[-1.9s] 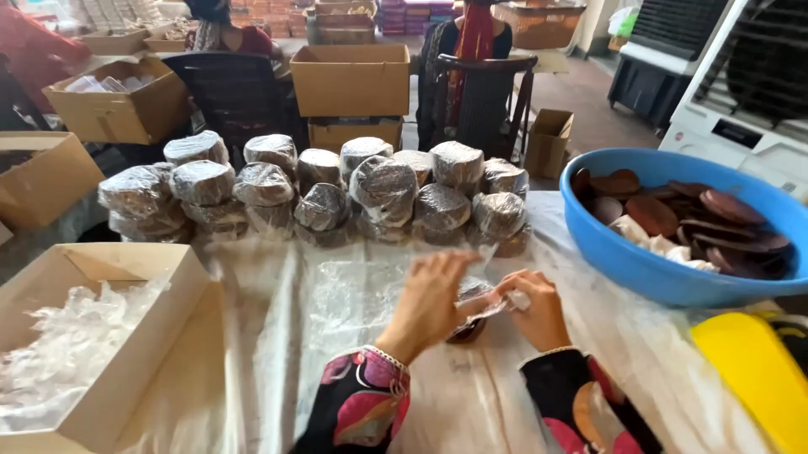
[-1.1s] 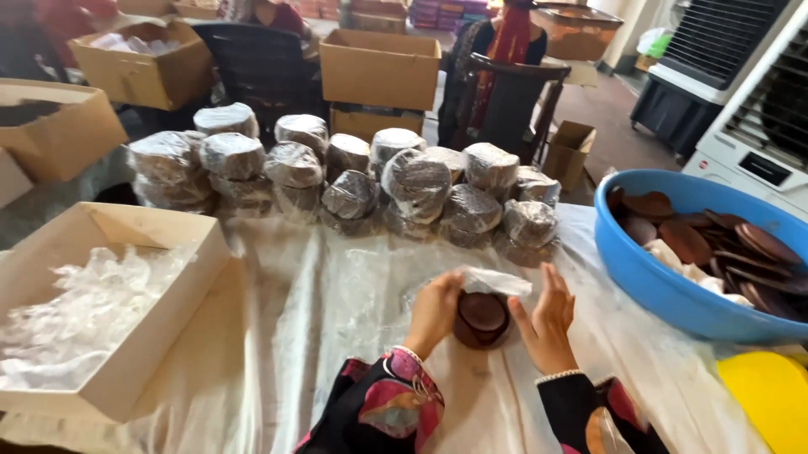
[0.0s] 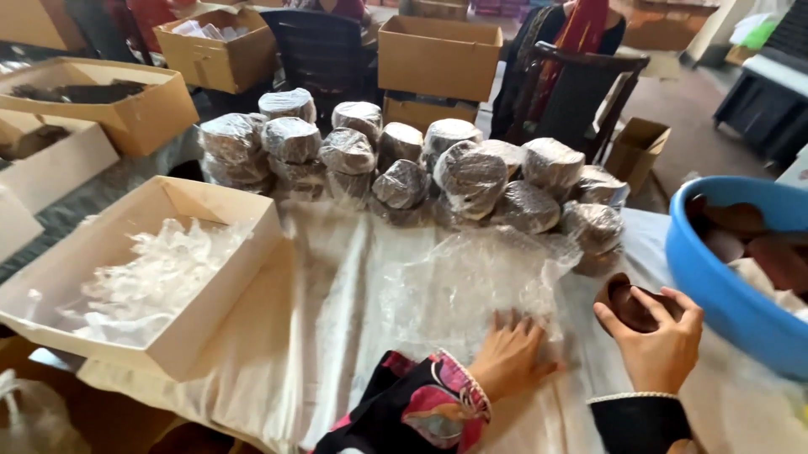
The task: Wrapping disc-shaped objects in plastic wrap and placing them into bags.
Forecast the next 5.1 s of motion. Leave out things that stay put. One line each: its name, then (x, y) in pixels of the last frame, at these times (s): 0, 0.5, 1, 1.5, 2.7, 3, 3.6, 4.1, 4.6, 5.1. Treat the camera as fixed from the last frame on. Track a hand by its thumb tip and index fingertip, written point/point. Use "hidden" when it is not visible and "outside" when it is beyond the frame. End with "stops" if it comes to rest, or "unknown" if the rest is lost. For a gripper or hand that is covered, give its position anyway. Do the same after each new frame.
brown wooden coaster set in holder: (634, 308) (598, 297) (562, 311) (592, 303) (535, 285) (541, 304) (535, 312) (538, 311) (523, 308) (529, 300)
clear plastic wrap sheet: (492, 284) (489, 301) (543, 306) (543, 306) (543, 306) (543, 306) (543, 306) (543, 306) (537, 325) (510, 302)
left hand: (561, 368)/(542, 317) (579, 407)/(573, 337) (584, 400)/(588, 367) (593, 379)/(574, 356) (526, 287)/(516, 279) (529, 296)/(526, 302) (530, 304)/(500, 287) (534, 293)/(526, 279) (544, 305)/(538, 303) (571, 322)/(537, 277)
right hand: (601, 305)/(636, 295) (577, 312)/(605, 282) (533, 336)/(549, 301) (559, 313)/(583, 285) (576, 309)/(603, 282) (556, 315)/(566, 294) (547, 317)/(559, 302) (635, 317)/(641, 309) (613, 345)/(630, 309) (556, 276)/(551, 259)

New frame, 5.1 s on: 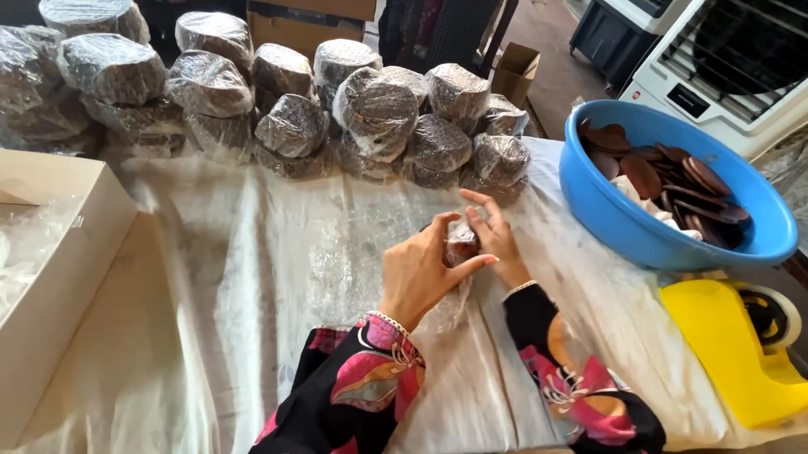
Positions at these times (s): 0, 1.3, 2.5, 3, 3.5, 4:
brown wooden coaster set in holder: (457, 247) (445, 248) stops
clear plastic wrap sheet: (448, 262) (466, 245) (457, 248) (461, 251) (450, 243) (499, 249)
left hand: (492, 257)/(454, 216) (431, 225)/(414, 222) (414, 228)/(409, 220) (323, 190)/(304, 184) (360, 158)/(347, 168) (476, 198)/(459, 205)
right hand: (469, 209)/(463, 192) (443, 241)/(445, 207) (430, 263)/(427, 220) (424, 281)/(423, 225) stops

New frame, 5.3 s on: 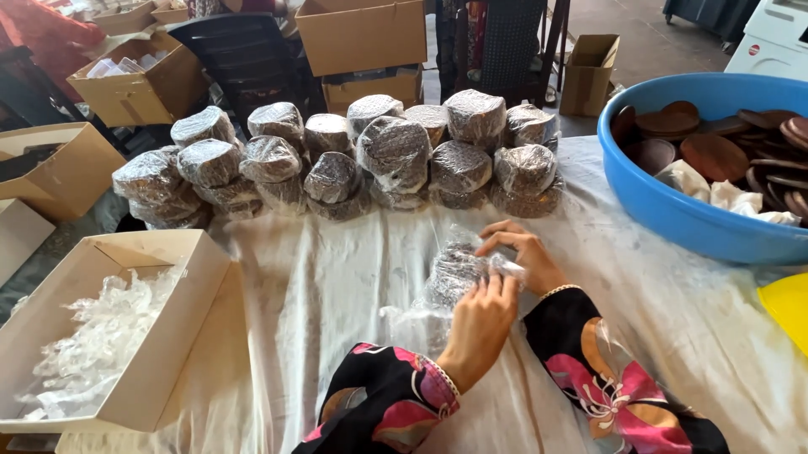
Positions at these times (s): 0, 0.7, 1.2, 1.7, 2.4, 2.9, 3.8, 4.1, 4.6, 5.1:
clear plastic wrap sheet: (457, 280) (461, 281) (472, 267) (464, 276) stops
left hand: (504, 299)/(506, 289) (480, 287)/(477, 250) (471, 274)/(471, 250) (441, 274)/(467, 250) (458, 261)/(446, 252) (443, 244)/(436, 241) (442, 258)/(441, 251) (437, 267)/(444, 258) (449, 303)/(448, 262) (443, 289)/(448, 255)
right hand: (487, 263)/(480, 252) (496, 265)/(508, 259) (494, 273)/(490, 259) (484, 262)/(478, 247) (478, 255)/(473, 248) (476, 260)/(463, 247) (478, 265)/(465, 250) (482, 267)/(466, 242) (481, 262)/(468, 239) (481, 272)/(473, 248)

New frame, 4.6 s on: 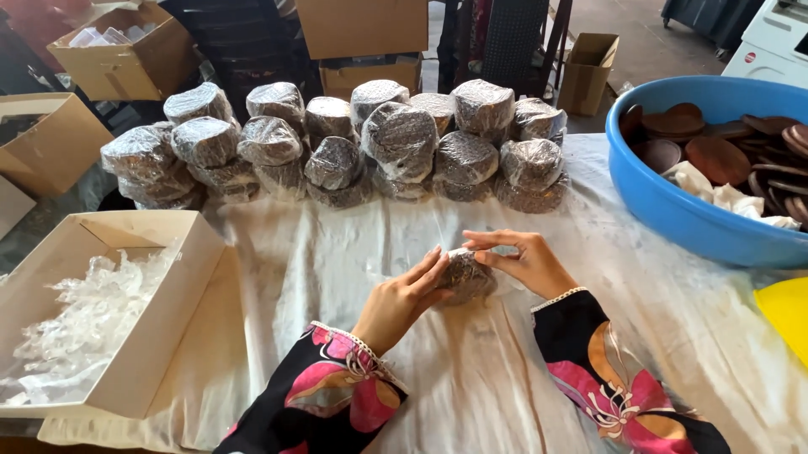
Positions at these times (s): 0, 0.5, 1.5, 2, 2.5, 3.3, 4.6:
clear plastic wrap sheet: (461, 274) (460, 274) (468, 269) (466, 270) (467, 268) (469, 273) (496, 278)
left hand: (446, 297)/(447, 255) (440, 283)/(447, 248) (472, 270)/(464, 238) (478, 285)/(464, 240) (477, 277)/(450, 209) (474, 282)/(465, 244) (476, 286)/(468, 249)
right hand: (480, 257)/(468, 233) (480, 267)/(472, 242) (483, 261)/(482, 235) (487, 260)/(483, 246) (484, 260)/(482, 248) (483, 265)/(482, 252) outside

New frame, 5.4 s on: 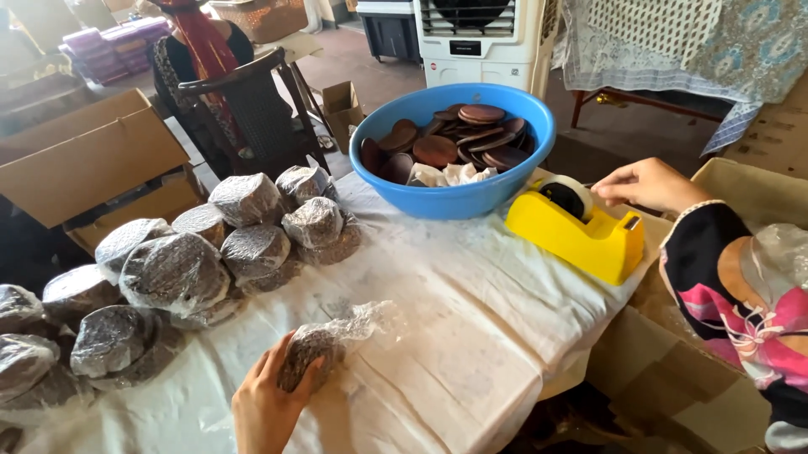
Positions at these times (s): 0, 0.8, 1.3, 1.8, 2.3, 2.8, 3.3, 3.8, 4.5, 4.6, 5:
brown wooden coaster set in holder: (307, 358) (304, 358) (301, 358) (303, 359) (301, 364) (294, 368) stops
clear plastic wrap sheet: (335, 338) (326, 339) (321, 340) (321, 344) (299, 360) (294, 363) (291, 361) (298, 359) (296, 359) (292, 361) (287, 363)
strip of clear tape: hidden (649, 224) (549, 250) (436, 280) (307, 314) (301, 318) (309, 324) (300, 332) (300, 335) hidden hidden
left hand: (316, 359)/(290, 331) (314, 360)/(288, 332) (315, 361)/(287, 334) (315, 362)/(287, 335) (317, 370)/(266, 325) (313, 371)/(249, 327) (309, 371)/(277, 334) (306, 370)/(277, 345) (304, 371)/(273, 348) (303, 371)/(271, 348) (300, 371)/(255, 347)
right hand: (603, 188)/(602, 190) (651, 233)/(664, 223) (660, 232)/(675, 226) unknown

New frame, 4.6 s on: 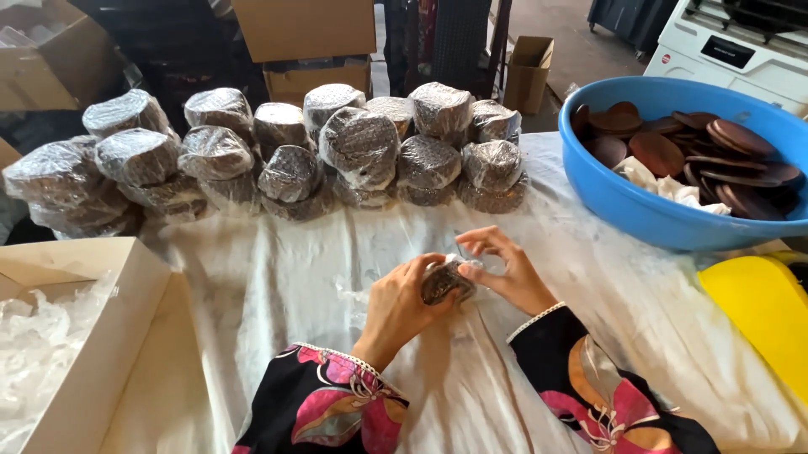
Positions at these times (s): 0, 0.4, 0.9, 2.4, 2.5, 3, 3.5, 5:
brown wooden coaster set in holder: (446, 282) (444, 283) (432, 276) (432, 285) (431, 285) (420, 293) (433, 286) (414, 321)
clear plastic wrap sheet: (449, 279) (444, 278) (454, 268) (400, 300) (399, 300) (420, 291) (433, 286) (386, 316)
left hand: (456, 293)/(440, 258) (455, 292)/(428, 248) (440, 281)/(422, 246) (293, 370)/(259, 365) (265, 355)/(248, 338) (409, 329)/(392, 277) (450, 316)/(407, 243) (313, 305)/(311, 285)
right hand: (461, 269)/(460, 247) (465, 277)/(453, 260) (491, 264)/(488, 249) (436, 298)/(426, 261) (436, 295)/(427, 260) (427, 305)/(420, 267) (428, 284)/(430, 255) (415, 316)/(406, 299)

